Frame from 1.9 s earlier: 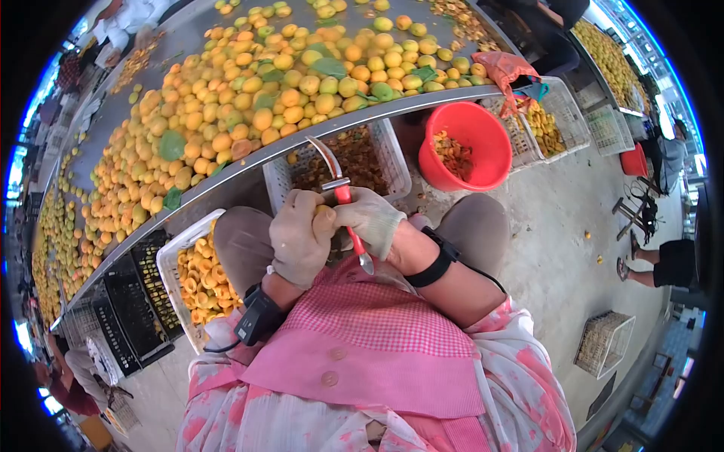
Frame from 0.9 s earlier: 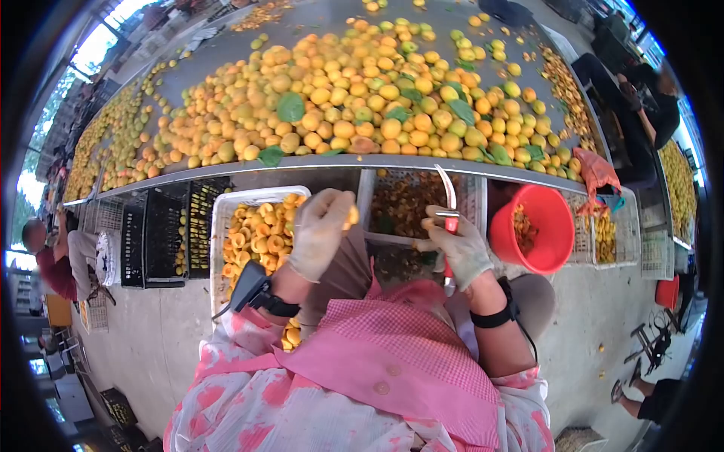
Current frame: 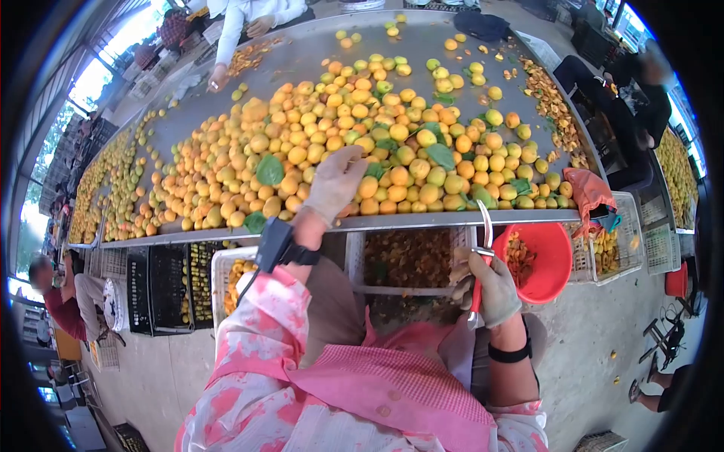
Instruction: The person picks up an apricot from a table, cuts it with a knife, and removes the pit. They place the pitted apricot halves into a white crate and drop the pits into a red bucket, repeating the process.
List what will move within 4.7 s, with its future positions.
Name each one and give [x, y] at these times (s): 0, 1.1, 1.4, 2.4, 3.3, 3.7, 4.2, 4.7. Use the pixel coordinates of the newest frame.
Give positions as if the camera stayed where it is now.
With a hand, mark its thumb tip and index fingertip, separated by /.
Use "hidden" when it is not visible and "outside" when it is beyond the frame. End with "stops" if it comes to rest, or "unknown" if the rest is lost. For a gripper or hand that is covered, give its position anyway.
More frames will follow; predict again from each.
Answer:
red-handled curved knife: [484, 259] [497, 250] [484, 268] [480, 307] [469, 306] [476, 312] [463, 322] [474, 335]
yellow apricot: hidden [456, 220] [449, 259] [449, 306] [451, 295] [432, 273] [442, 299] [460, 317]
left hand: [362, 163]/[359, 152] [447, 233]/[457, 200] [446, 275]/[452, 242] [453, 321]/[462, 285] [454, 309]/[462, 284] [427, 279]/[445, 264] [440, 310]/[458, 293] [458, 331]/[471, 311]
right hand: [476, 254]/[460, 255] [483, 247]/[475, 230] [457, 266]/[455, 243] [484, 318]/[481, 277] [488, 292]/[459, 322] [488, 305]/[462, 287] [462, 332]/[482, 285] [458, 345]/[497, 295]

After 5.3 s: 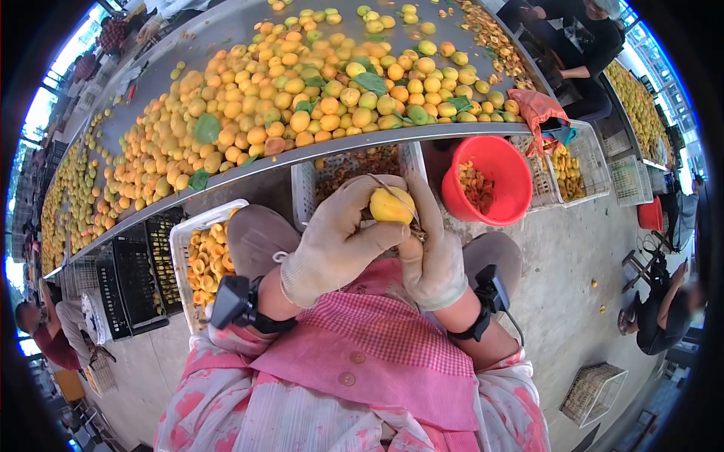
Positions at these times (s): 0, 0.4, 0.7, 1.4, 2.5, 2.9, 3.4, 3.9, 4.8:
red-handled curved knife: [416, 226] [417, 222] [410, 217] [404, 217] [396, 219] [391, 219] [389, 218] [384, 230] [397, 241]
yellow apricot: [393, 206] [395, 203] [387, 194] [384, 199] [368, 196] [357, 194] [364, 197] [367, 211] [373, 222]
left hand: [401, 225]/[402, 192] [395, 217]/[406, 200] [398, 210]/[401, 184] [396, 226]/[393, 197] [383, 218]/[376, 172] [368, 215]/[359, 169] [374, 224]/[361, 178] [379, 234]/[368, 202] [340, 239]/[354, 211]
right hand: [395, 237]/[423, 172] [395, 237]/[428, 170] [384, 232]/[415, 167] [381, 231]/[410, 168] [373, 232]/[399, 172] [374, 233]/[394, 174] [370, 228]/[393, 171] [363, 246]/[364, 182] [362, 254]/[354, 191]

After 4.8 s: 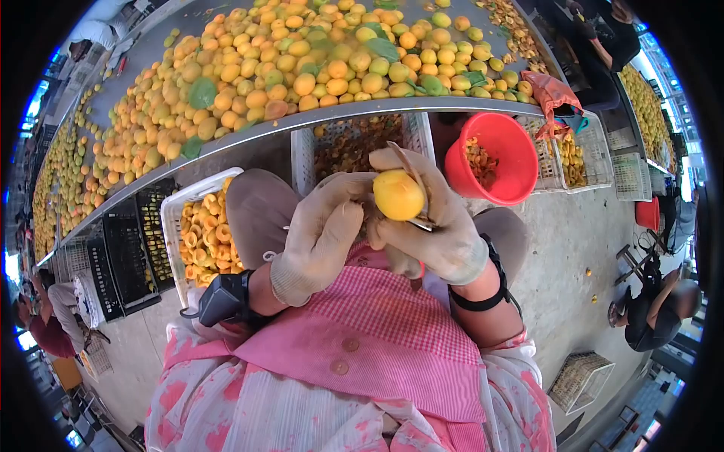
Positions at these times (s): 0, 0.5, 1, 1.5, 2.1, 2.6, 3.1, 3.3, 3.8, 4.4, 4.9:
red-handled curved knife: [424, 217] [406, 225] [395, 220] [386, 218] [366, 232] [379, 215] [323, 220] [303, 238] [302, 243] [283, 254] [336, 209]
yellow apricot: [398, 194] [380, 200] [377, 192] [371, 196] [362, 229] [359, 207] [312, 205] [291, 225] [278, 231] hidden hidden
left hand: [360, 212]/[376, 181] [382, 225]/[382, 176] [389, 223]/[379, 178] [389, 226]/[373, 185] [376, 247]/[367, 207] [360, 226]/[359, 204] [288, 206]/[309, 198] [254, 202]/[279, 197] [271, 244]/[284, 216] [223, 238]/[219, 232] [231, 236]/[224, 228]
right hand: [385, 230]/[376, 158] [373, 236]/[385, 154] [374, 223]/[388, 145] [362, 230]/[373, 150] [353, 256]/[342, 199] [355, 235]/[353, 181] [299, 231]/[295, 190] [279, 257]/[275, 227] [276, 225]/[277, 180] [262, 244]/[258, 217] [328, 164]/[303, 140]

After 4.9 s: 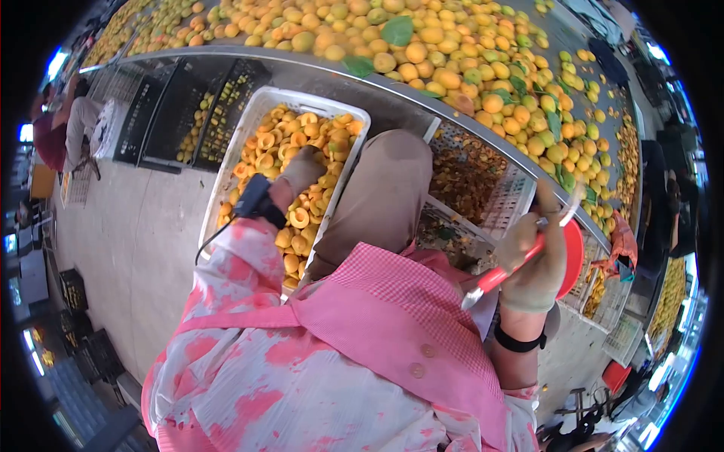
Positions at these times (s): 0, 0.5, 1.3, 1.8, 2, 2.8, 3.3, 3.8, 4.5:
red-handled curved knife: [532, 246] [517, 276] [617, 319] [613, 293] [595, 300] [629, 299] [632, 303] [639, 295] [638, 292]
yellow apricot: hidden [478, 168] [534, 243] [521, 252] [516, 247] [556, 233] [556, 236] [553, 244] [564, 258]
left hand: [325, 168]/[320, 156] [485, 180]/[493, 160] [545, 275]/[539, 247] [532, 285]/[527, 260] [527, 279]/[529, 256] [566, 259]/[560, 239] [563, 262]/[558, 242] [560, 271]/[558, 251] [575, 258]/[571, 262]
right hand: [558, 218]/[539, 179] [565, 224]/[548, 213] [607, 271]/[623, 252] [591, 253]/[589, 237] [574, 266]/[572, 255] [628, 260]/[632, 249] [627, 262]/[631, 253] [636, 270]/[634, 257] [633, 262]/[634, 256]

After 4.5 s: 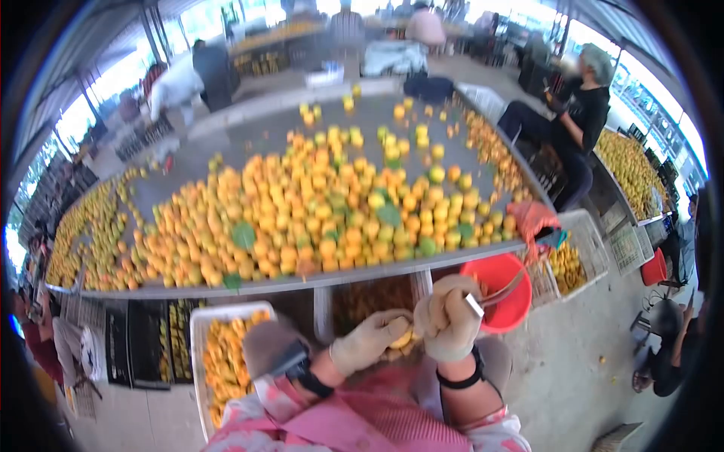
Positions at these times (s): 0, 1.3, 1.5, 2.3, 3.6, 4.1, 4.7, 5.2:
red-handled curved knife: [480, 304] [472, 321] [488, 314] [400, 317] [391, 337] [390, 337] [382, 330] [379, 328]
yellow apricot: [400, 336] [387, 349] [377, 324] [365, 323] [360, 325] [364, 325] [354, 334] [348, 331]
left hand: [410, 328]/[416, 331] [399, 335]/[412, 333] [367, 306]/[393, 309] [367, 332]/[367, 302] [350, 331]/[365, 323] [354, 336]/[354, 314] [256, 327]/[257, 318] [311, 347]/[310, 316]
right hand: [449, 292]/[440, 289] [427, 306]/[434, 330] [475, 287]/[451, 292] [378, 321]/[373, 305] [368, 342]/[365, 325] [368, 343]/[363, 328] [363, 332]/[353, 319] [360, 330]/[347, 320]

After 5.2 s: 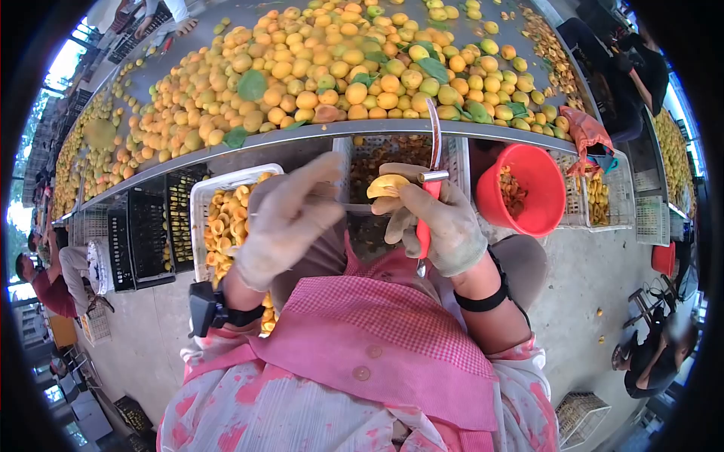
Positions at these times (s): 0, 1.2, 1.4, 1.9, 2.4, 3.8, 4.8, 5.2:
red-handled curved knife: [432, 188] [447, 205] [456, 203] [452, 203] [445, 212] [243, 237] [197, 274] [200, 275]
yellow apricot: [388, 186] [402, 189] [397, 185] [414, 199] [408, 213] [226, 248] [178, 269] [178, 273]
left hand: [330, 207]/[333, 164] [402, 209]/[407, 176] [397, 202]/[403, 168] [405, 217]/[411, 180] [404, 235]/[408, 198] [227, 267]/[225, 239] [176, 284]/[171, 274] [173, 291]/[170, 281]
right hand: [407, 185]/[387, 172] [418, 199]/[414, 174] [425, 199]/[422, 172] [416, 202]/[413, 186] [421, 216]/[400, 207] [222, 228]/[241, 245] [209, 281]/[178, 252] [211, 279]/[178, 253]

